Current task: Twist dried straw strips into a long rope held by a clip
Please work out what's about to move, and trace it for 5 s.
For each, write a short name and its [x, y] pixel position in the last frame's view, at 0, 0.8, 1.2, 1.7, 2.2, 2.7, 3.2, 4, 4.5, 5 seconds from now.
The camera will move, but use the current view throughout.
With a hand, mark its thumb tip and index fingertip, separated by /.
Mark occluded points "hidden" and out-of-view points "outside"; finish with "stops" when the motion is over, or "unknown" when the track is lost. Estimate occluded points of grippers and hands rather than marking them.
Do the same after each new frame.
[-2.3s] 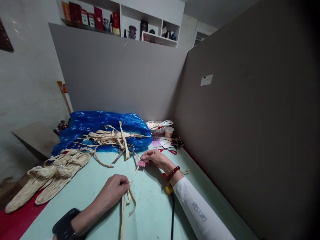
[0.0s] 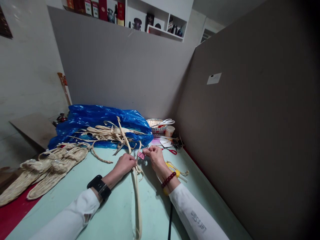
twisted straw rope: [135, 170] [135, 170] [134, 171] [133, 174] [132, 176] [130, 186] [128, 188] [134, 170] [133, 175] [137, 168]
pink binder clip: [141, 155] [140, 156] [140, 157] [140, 159] [140, 161] [139, 169] [138, 171] [139, 153] [137, 160] [140, 155]
right hand: [143, 150]/[153, 153] [142, 153]/[142, 153] [141, 153]/[139, 156] [141, 156]/[139, 158] [141, 157]/[140, 153] [141, 163]/[142, 157] [139, 166]/[139, 160] [142, 151]/[137, 154] [141, 160]/[137, 161] [143, 153]/[139, 154]

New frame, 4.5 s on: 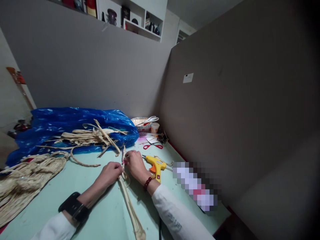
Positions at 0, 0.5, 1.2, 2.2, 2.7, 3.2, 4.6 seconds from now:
twisted straw rope: [122, 176] [125, 168] [125, 170] [124, 170] [126, 171] stops
pink binder clip: [125, 161] [127, 154] [130, 153] [131, 156] stops
left hand: [123, 170]/[120, 174] [124, 163]/[124, 167] [125, 163]/[125, 167] [129, 164]/[127, 168] [131, 166]/[128, 170] [130, 166]/[129, 169] [129, 170]/[128, 170]
right hand: [128, 159]/[125, 161] [130, 152]/[125, 154] [131, 152]/[129, 152] [130, 167]/[129, 172] [131, 167]/[132, 174] [132, 167]/[131, 173] [131, 168]/[128, 172]

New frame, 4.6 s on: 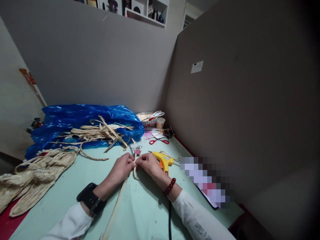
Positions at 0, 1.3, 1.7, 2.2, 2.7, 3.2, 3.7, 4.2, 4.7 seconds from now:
left hand: [136, 165]/[135, 165] [132, 177]/[138, 173] [135, 159]/[135, 164] [141, 163]/[139, 166] [140, 163]/[136, 166] stops
right hand: [138, 162]/[135, 167] [139, 164]/[138, 169] [139, 163]/[136, 165] [140, 164]/[137, 166] [141, 165]/[141, 169] [142, 167]/[145, 174] [144, 171]/[144, 177] [143, 172]/[141, 176] [159, 158]/[159, 157]

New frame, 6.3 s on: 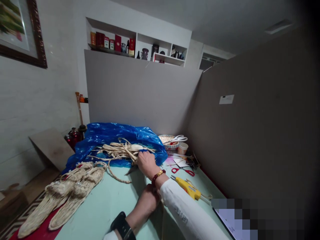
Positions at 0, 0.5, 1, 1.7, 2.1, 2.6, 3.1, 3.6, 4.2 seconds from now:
long dried straw strip: [132, 155] [158, 157] [180, 189] [176, 193] [173, 195] [169, 192] [166, 193] stops
left hand: [164, 181]/[166, 181] [162, 196]/[162, 199] [167, 195]/[164, 200] [165, 196]/[160, 189] [168, 198]/[163, 196] [169, 197]/[164, 196] [168, 198]/[164, 198] stops
right hand: [141, 161]/[140, 160] [157, 160]/[156, 157] [178, 194]/[178, 195] unknown

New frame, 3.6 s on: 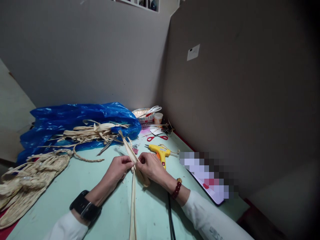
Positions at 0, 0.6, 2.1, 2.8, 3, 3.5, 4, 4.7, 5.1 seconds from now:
long dried straw strip: [134, 159] [134, 158] [135, 160] [132, 162] [132, 161] [133, 159] [161, 178] [138, 162] [137, 163]
split straw piece: hidden hidden [143, 160] [194, 61] [159, 123] [166, 141] stops
left hand: [137, 163]/[136, 165] [137, 164]/[137, 165] [137, 165]/[135, 165] [136, 165]/[135, 166] [136, 164]/[135, 166] [136, 164]/[136, 164] [135, 159]/[131, 156] [136, 160]/[135, 159] [138, 161]/[136, 162]
right hand: [139, 164]/[139, 165] [137, 163]/[139, 165] [149, 152]/[150, 154] [199, 92]/[196, 100] [169, 124]/[170, 127] [129, 145]/[128, 150] [146, 158]/[145, 160] [140, 163]/[139, 170] [139, 162]/[138, 170]

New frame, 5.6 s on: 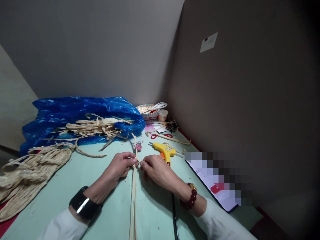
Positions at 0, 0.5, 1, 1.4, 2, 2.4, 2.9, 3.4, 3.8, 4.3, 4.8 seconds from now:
long dried straw strip: [140, 165] [139, 161] [161, 184] [159, 187] [159, 206] [151, 202] [166, 188] [161, 196] [159, 197] stops
left hand: [140, 160]/[137, 160] [140, 159]/[137, 159] [137, 158]/[136, 162] [135, 160]/[134, 164] [138, 160]/[137, 163] [136, 160]/[134, 159] [136, 162]/[134, 161] [135, 161]/[133, 156] [134, 162]/[136, 161] [134, 160]/[136, 166] [134, 175]/[141, 172]
right hand: [143, 163]/[144, 175] [142, 160]/[141, 168] [140, 162]/[139, 166] [137, 162]/[137, 168] [136, 164]/[136, 175] [136, 162]/[138, 171] [137, 161]/[134, 167] [139, 160]/[136, 167] [138, 160]/[136, 165] stops

